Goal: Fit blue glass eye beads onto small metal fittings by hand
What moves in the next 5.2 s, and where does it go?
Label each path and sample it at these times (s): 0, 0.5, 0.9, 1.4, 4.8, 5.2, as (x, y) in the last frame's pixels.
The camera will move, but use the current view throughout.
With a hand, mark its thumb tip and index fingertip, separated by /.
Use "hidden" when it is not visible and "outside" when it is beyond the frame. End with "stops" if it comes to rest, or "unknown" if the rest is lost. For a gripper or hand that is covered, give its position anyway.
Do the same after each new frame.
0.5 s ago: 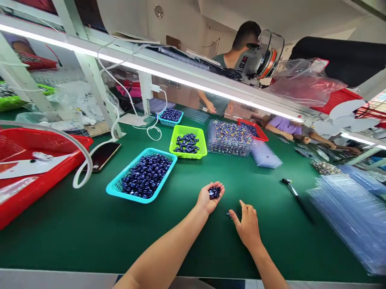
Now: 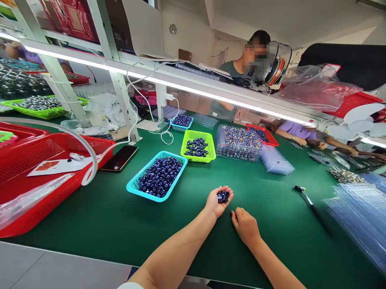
left hand: (222, 188)/(225, 187) (222, 187)/(225, 186) (222, 188)/(225, 186) (224, 188)/(224, 190) (221, 189)/(220, 179) (220, 187)/(219, 179)
right hand: (233, 212)/(236, 218) (232, 213)/(236, 221) (234, 205)/(239, 214) (218, 183)/(222, 191) (280, 155)/(280, 155) (281, 156)/(282, 157)

